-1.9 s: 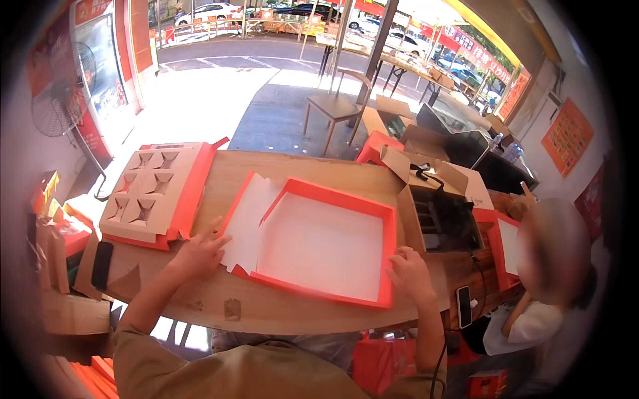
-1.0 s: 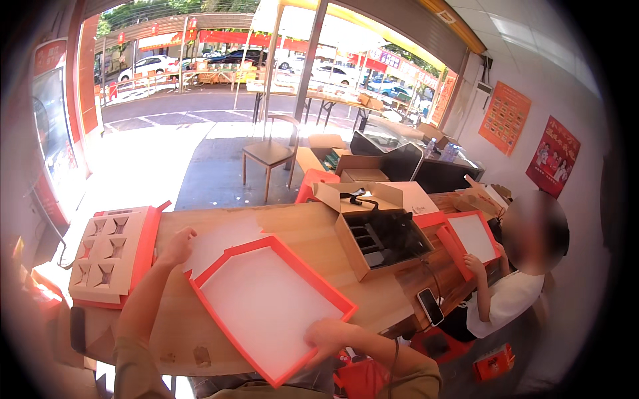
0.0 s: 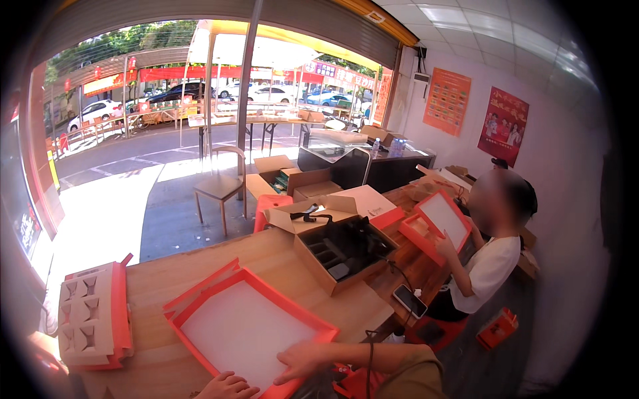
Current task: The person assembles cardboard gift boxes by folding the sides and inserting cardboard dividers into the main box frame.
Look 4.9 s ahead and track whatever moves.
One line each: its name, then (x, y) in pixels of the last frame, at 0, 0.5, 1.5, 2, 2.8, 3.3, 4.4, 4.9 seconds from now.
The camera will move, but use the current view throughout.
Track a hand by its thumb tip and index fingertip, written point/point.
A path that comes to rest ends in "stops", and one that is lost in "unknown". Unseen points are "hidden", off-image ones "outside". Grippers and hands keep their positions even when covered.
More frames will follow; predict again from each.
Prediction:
red and white cardboard gift box: (247, 334) (220, 306) (221, 307) (218, 306) (221, 311) (229, 332) (234, 333) (235, 333)
left hand: outside/(252, 392) (192, 355)/(197, 338) (219, 358)/(221, 353) (219, 357)/(222, 350) (206, 376)/(201, 352) (196, 390)/(200, 373) (186, 285)/(191, 275) (182, 313)/(157, 280)
right hand: (279, 382)/(293, 364) (282, 351)/(277, 345) (278, 367)/(276, 353) (259, 330)/(259, 328) (282, 344)/(279, 320) (288, 344)/(282, 337) (242, 264)/(244, 251) (269, 287)/(270, 255)

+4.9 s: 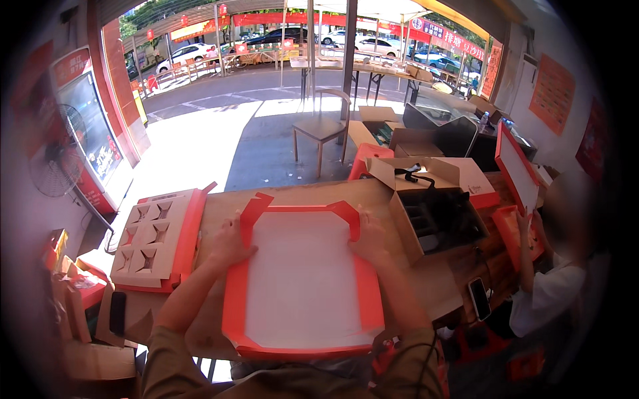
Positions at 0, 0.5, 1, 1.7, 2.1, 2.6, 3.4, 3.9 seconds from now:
red and white cardboard gift box: (303, 279) (300, 280) (276, 279) (270, 270) (274, 264) (298, 233) (309, 232) (316, 235)
left hand: (254, 249)/(235, 212) (234, 234)/(233, 230) (193, 226)/(206, 221) (189, 226)/(195, 214) (191, 231)/(187, 215) (229, 274)/(230, 262) (238, 270)/(245, 262) (250, 294)/(254, 279)
right hand: (352, 239)/(362, 206) (365, 229)/(379, 210) (349, 249)/(358, 225) (340, 347)/(345, 316) (359, 305)/(346, 280) (329, 321)/(333, 286) (343, 301)/(366, 281) (386, 293)/(369, 276)

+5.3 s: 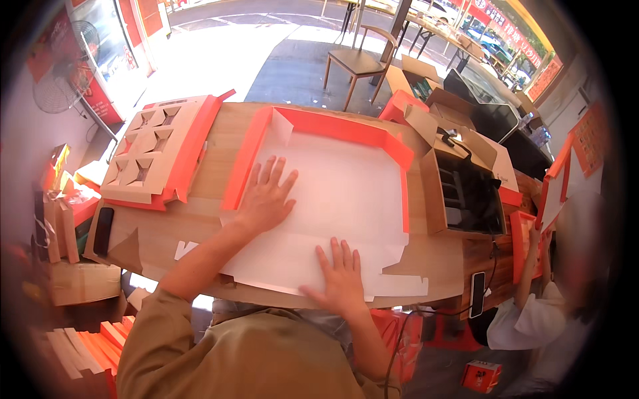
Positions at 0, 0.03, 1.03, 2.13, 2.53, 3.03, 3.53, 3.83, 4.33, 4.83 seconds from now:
red and white cardboard gift box: (324, 198) (324, 198) (323, 197) (318, 201) (312, 209) (303, 207) (306, 199) (305, 209) (304, 204) (308, 203)
left hand: (291, 200)/(293, 172) (282, 194)/(283, 166) (260, 191)/(240, 161) (254, 198)/(234, 167) (250, 207)/(231, 176) (250, 208)/(232, 176) (248, 207)/(235, 178) (255, 193)/(251, 158) (263, 121)/(266, 112) (282, 116)/(259, 113)
right hand: (303, 287)/(321, 247) (303, 286)/(322, 247) (383, 244)/(410, 219) (390, 174)/(412, 170) (388, 186)/(408, 179) (353, 165)/(373, 147) (342, 158)/(363, 131) (345, 168)/(367, 141) stops

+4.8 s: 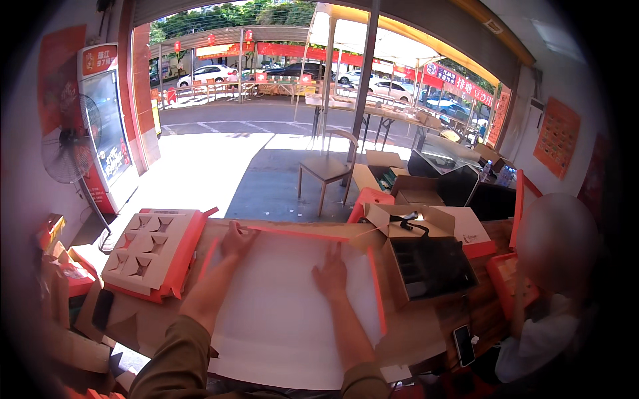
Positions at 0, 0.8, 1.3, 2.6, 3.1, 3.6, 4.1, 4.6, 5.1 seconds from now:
red and white cardboard gift box: (287, 302) (292, 303) (292, 305) stops
left hand: (258, 229)/(239, 227) (261, 218)/(252, 218) (267, 224)/(264, 222) (278, 245)/(270, 223) (276, 243)/(269, 222) (278, 243)/(269, 222) (278, 243)/(269, 222) (279, 242)/(270, 221) (290, 243)/(285, 224)
right hand: (316, 267)/(332, 242) (319, 271)/(326, 251) (320, 273)/(325, 258) (317, 247)/(332, 235) (315, 269)/(322, 257) (345, 297)/(366, 278) (343, 297)/(372, 281) (346, 295)/(372, 281) unknown

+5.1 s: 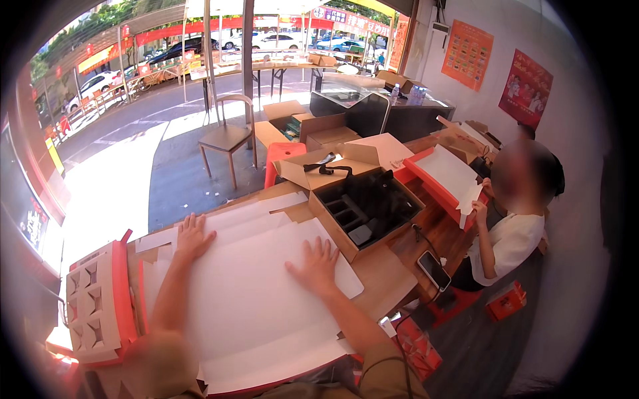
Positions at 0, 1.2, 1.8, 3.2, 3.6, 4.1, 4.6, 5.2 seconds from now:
red and white cardboard gift box: (250, 294) (232, 295) (226, 286) (242, 286) (239, 290) (228, 283) (147, 281) (101, 290)
left hand: (213, 234)/(200, 215) (164, 294)/(149, 272) (132, 285)/(142, 286) (187, 232)/(178, 230) (185, 227)/(179, 220) (158, 201)/(149, 203) (42, 218)/(44, 232) (54, 325)/(59, 327)

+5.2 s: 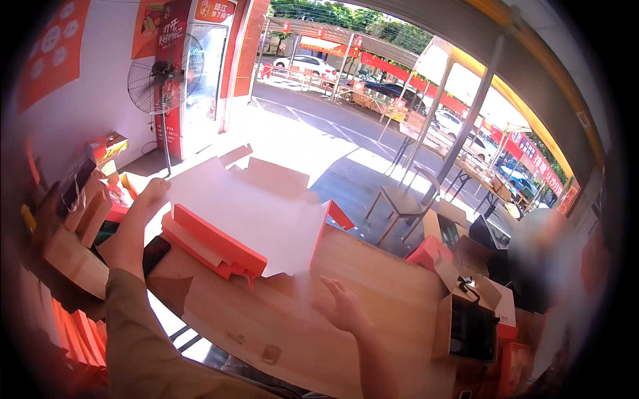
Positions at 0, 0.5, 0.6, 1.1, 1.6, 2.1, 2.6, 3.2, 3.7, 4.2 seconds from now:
red and white cardboard gift box: (250, 214) (254, 211) (259, 210) (267, 210) (281, 217) (281, 217) (281, 217) (281, 217) (281, 217) (267, 214)
left hand: (181, 184)/(183, 189) (177, 186)/(179, 189) (173, 188)/(174, 190) (183, 180)/(182, 173) (231, 226)/(242, 208) (279, 303)/(290, 294) (283, 267)/(288, 244) (244, 294)/(253, 283) (219, 239)/(218, 212) (242, 225)/(245, 218)
right hand: (318, 306)/(328, 281) (296, 314)/(299, 289) (287, 315)/(292, 289) (289, 319)/(315, 294) (300, 374)/(319, 357) outside outside outside outside/(298, 394) (290, 278)/(289, 274)

